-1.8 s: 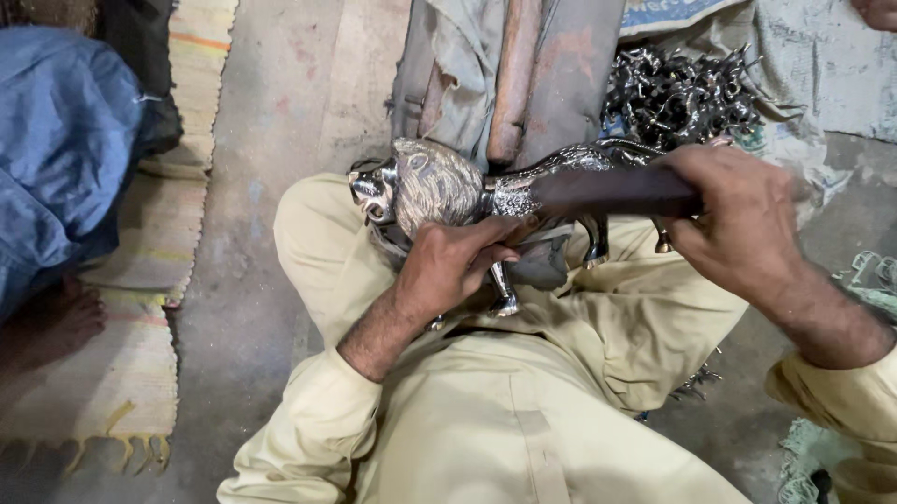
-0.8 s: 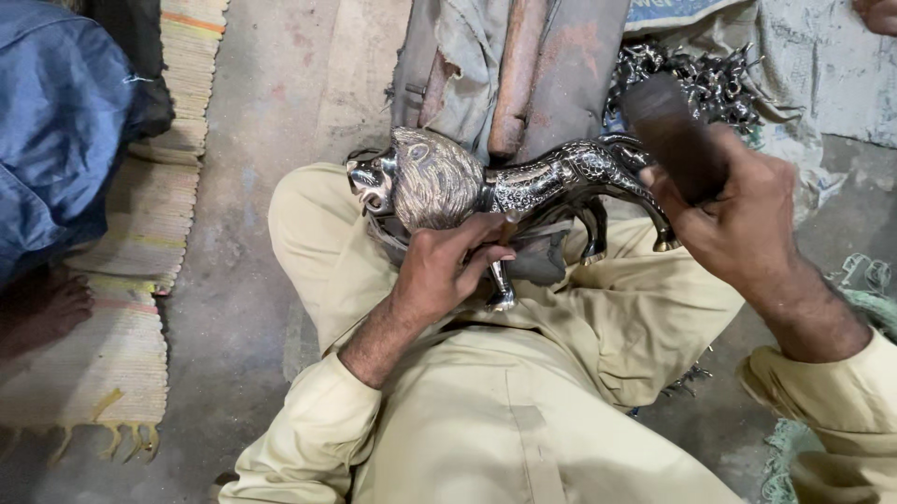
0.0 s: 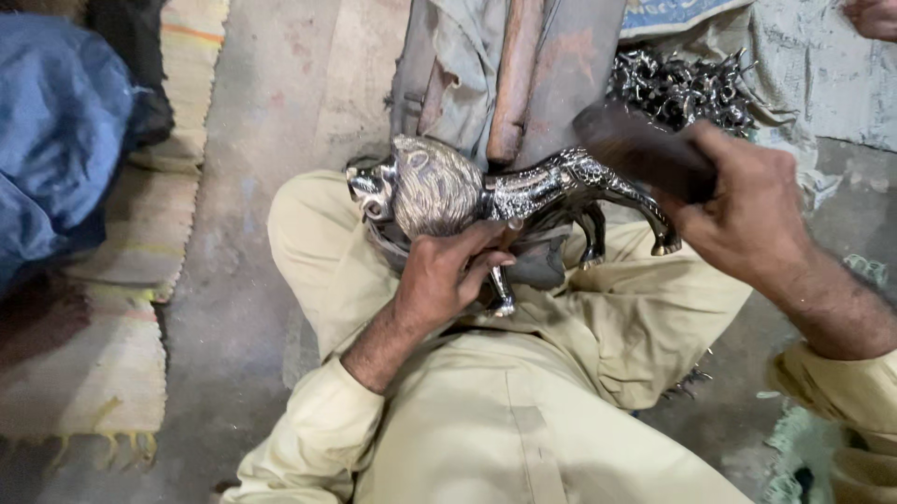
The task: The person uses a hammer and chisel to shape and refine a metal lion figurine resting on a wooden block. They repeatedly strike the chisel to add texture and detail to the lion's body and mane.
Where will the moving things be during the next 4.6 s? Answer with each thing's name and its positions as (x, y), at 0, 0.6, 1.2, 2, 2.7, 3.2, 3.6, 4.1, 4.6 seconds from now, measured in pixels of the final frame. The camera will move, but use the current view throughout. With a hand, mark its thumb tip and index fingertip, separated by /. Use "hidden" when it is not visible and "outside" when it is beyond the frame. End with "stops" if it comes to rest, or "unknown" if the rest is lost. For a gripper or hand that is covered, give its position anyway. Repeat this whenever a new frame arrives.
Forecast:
metal lion figurine: (512, 192) (512, 192) (512, 192) (512, 192) (512, 192) (512, 192) (512, 192) (512, 192) (522, 223)
dark wooden mallet stick: (666, 158) (654, 192) (640, 174) (647, 176) (635, 172) (666, 176) (651, 172) (773, 244) (539, 327)
small brown chisel: (507, 232) (496, 236) (496, 241) (496, 240) (495, 239) (498, 244) (499, 243) (374, 233) (288, 198)
left hand: (503, 255)/(504, 223) (499, 260)/(492, 228) (495, 262)/(489, 233) (500, 261)/(491, 231) (498, 262)/(493, 235) (501, 263)/(492, 236) (500, 266)/(495, 232) (405, 241)/(392, 228) (325, 197)/(308, 202)
right hand: (672, 188)/(670, 162) (658, 212)/(653, 179) (647, 187)/(643, 162) (643, 186)/(646, 157) (644, 187)/(643, 160) (660, 173)/(649, 152) (658, 173)/(656, 152) (717, 262)/(732, 250) (685, 238)/(678, 220)

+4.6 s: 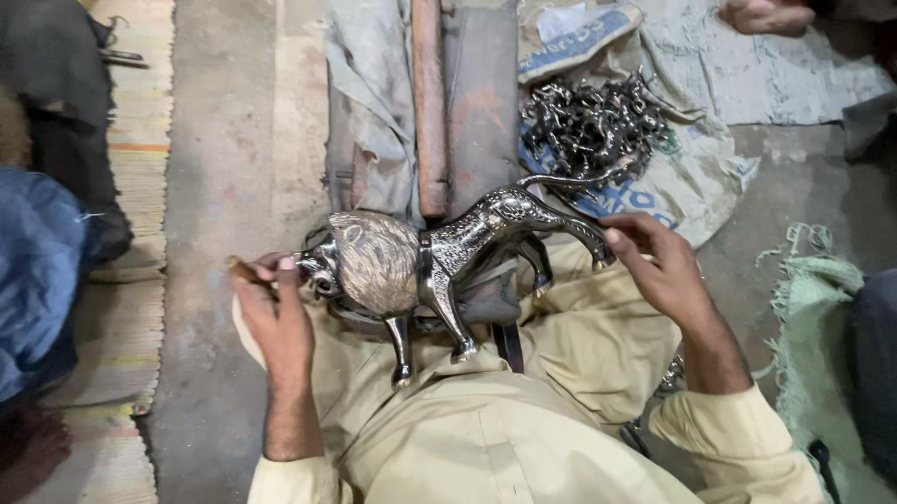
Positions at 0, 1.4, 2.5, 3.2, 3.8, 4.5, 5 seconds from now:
metal lion figurine: (451, 249) (420, 297) (414, 193) stops
dark wooden mallet stick: (509, 347) hidden hidden hidden hidden hidden (558, 209)
small brown chisel: (249, 273) (254, 208) outside (329, 280) (329, 264) (344, 244) (418, 203)
left hand: (285, 265)/(270, 274) (293, 201)/(274, 217) (434, 4)/outside (340, 276)/(338, 275) (349, 276)/(338, 243) (368, 262)/(353, 229) (450, 218)/(429, 196)
right hand: (612, 237)/(606, 224) (564, 340)/(579, 300) (471, 303)/(455, 321) (475, 360)/(477, 354) (529, 284)/(529, 283) (501, 265)/(499, 254) (548, 201)/(545, 204)

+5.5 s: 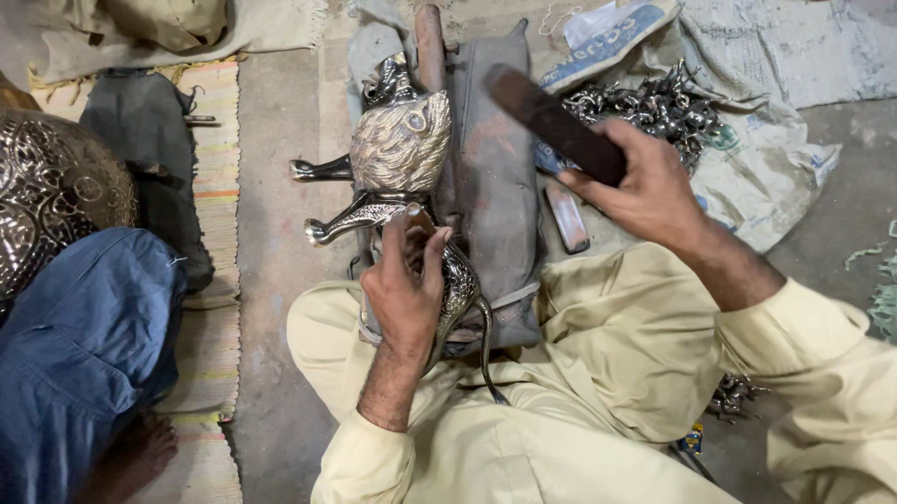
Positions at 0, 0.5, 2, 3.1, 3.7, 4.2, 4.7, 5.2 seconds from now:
dark wooden mallet stick: (575, 136) (552, 128) (522, 110) (521, 135) (531, 133) (516, 131) (559, 140) (554, 152)
small brown chisel: (416, 227) (418, 230) (419, 232) (395, 243) (408, 239) stops
left hand: (441, 232)/(414, 213) (436, 231)/(414, 224) (437, 234)/(413, 210) (422, 247)/(398, 232) (422, 248)/(397, 225) (427, 249)/(401, 225) stops
right hand: (566, 182)/(578, 152) (552, 146)/(530, 113) (555, 143)/(541, 110) (535, 160)/(504, 130) (536, 149)/(516, 117) (545, 148)/(521, 121) (550, 155)/(537, 117) (551, 161)/(537, 130)

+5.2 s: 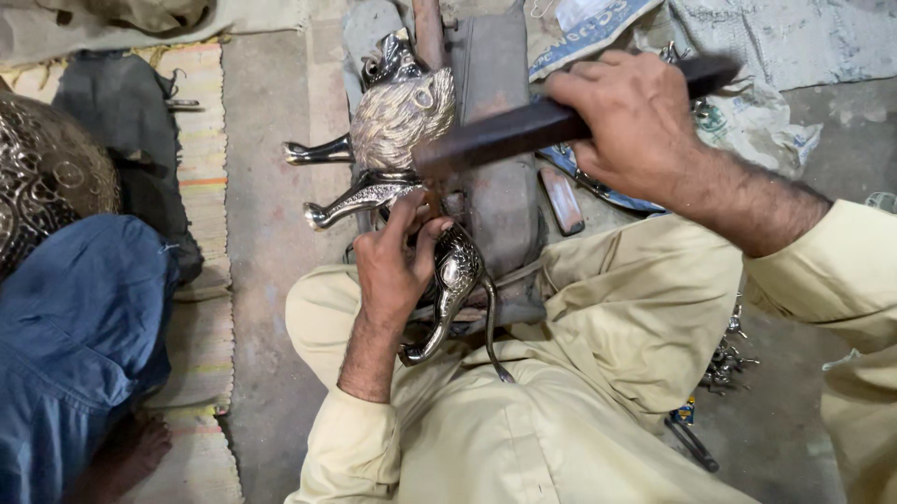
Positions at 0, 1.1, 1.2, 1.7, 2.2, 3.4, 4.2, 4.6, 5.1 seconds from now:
dark wooden mallet stick: (575, 118) (543, 109) (586, 113) (588, 123) (548, 123) (605, 303) (612, 240) (575, 199) (592, 170)
small brown chisel: (425, 207) (430, 211) (430, 210) (432, 212) (428, 210) (374, 263) (437, 200) (455, 191) (454, 189)
left hand: (442, 220)/(421, 190) (437, 221)/(422, 195) (438, 223)/(422, 193) (431, 224)/(426, 195) (429, 223)/(423, 194) (393, 284)/(378, 252) (438, 220)/(443, 187) (449, 213)/(457, 180) (439, 211)/(451, 179)
right hand: (571, 127)/(558, 94) (575, 128)/(558, 93) (573, 125)/(559, 96) (579, 127)/(568, 105) (576, 129)/(559, 105) (568, 291)/(572, 292) (591, 260)/(587, 235) (564, 218)/(585, 180) (595, 196)/(591, 153)

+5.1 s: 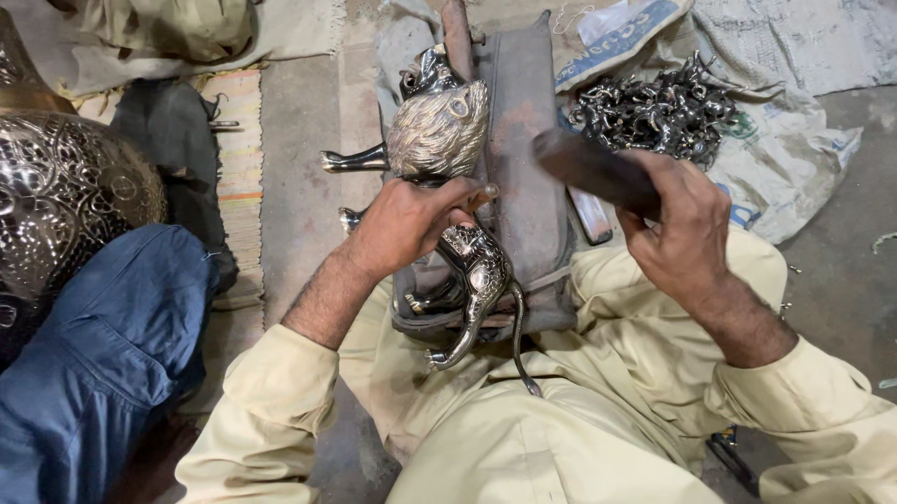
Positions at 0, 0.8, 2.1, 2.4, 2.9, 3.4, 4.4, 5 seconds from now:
dark wooden mallet stick: (617, 178) (614, 178) (608, 175) (603, 170) (626, 178) (594, 181) (583, 155) (630, 167)
small brown chisel: (479, 197) (477, 206) (468, 208) (470, 205) (467, 209) (448, 216) (452, 216) (428, 216)
left hand: (465, 219)/(476, 188) (449, 221)/(474, 191) (450, 227)/(464, 194) (452, 229)/(463, 197) (447, 232)/(463, 198) (448, 234)/(448, 205) (434, 232)/(449, 203) (435, 229)/(435, 204)
right hand: (619, 203)/(615, 161) (616, 204)/(629, 166) (620, 189)/(603, 147) (619, 194)/(599, 156) (620, 193)/(606, 154) (600, 208)/(595, 164) (609, 169)/(591, 145) (609, 180)/(594, 157)

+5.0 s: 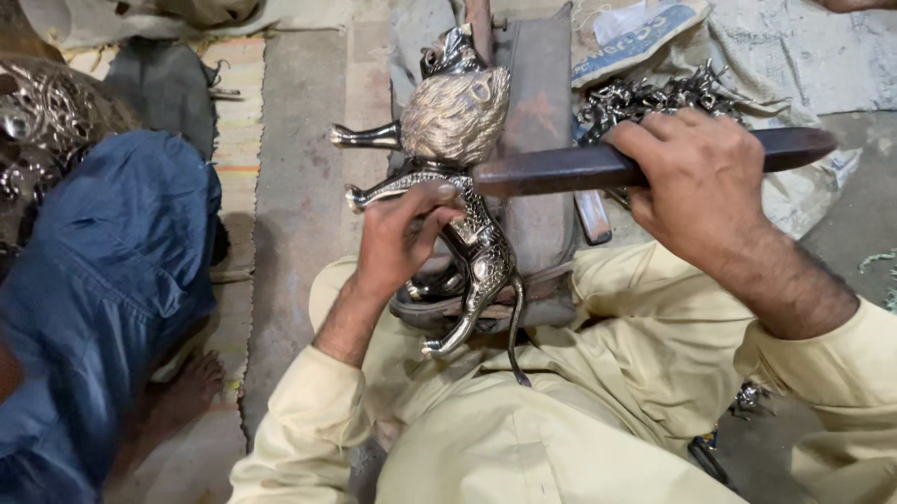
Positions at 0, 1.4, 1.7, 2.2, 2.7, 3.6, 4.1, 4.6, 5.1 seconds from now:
dark wooden mallet stick: (652, 162) (584, 129) (646, 135) (570, 138) (611, 135) (598, 136) (626, 138) (624, 139) (618, 142)
left hand: (449, 211)/(453, 185) (449, 211)/(457, 193) (450, 215)/(452, 197) (444, 218)/(447, 200) (449, 217)/(450, 207) (452, 218)/(452, 198) (451, 219)/(453, 203) (451, 219)/(451, 193) (454, 219)/(452, 195)
right hand: (628, 175)/(618, 149) (612, 146)/(592, 112) (612, 140)/(598, 116) (600, 146)/(582, 114) (602, 150)/(586, 117) (605, 142)/(586, 106) (608, 144)/(587, 115) (623, 150)/(598, 118) (620, 155)/(600, 120)

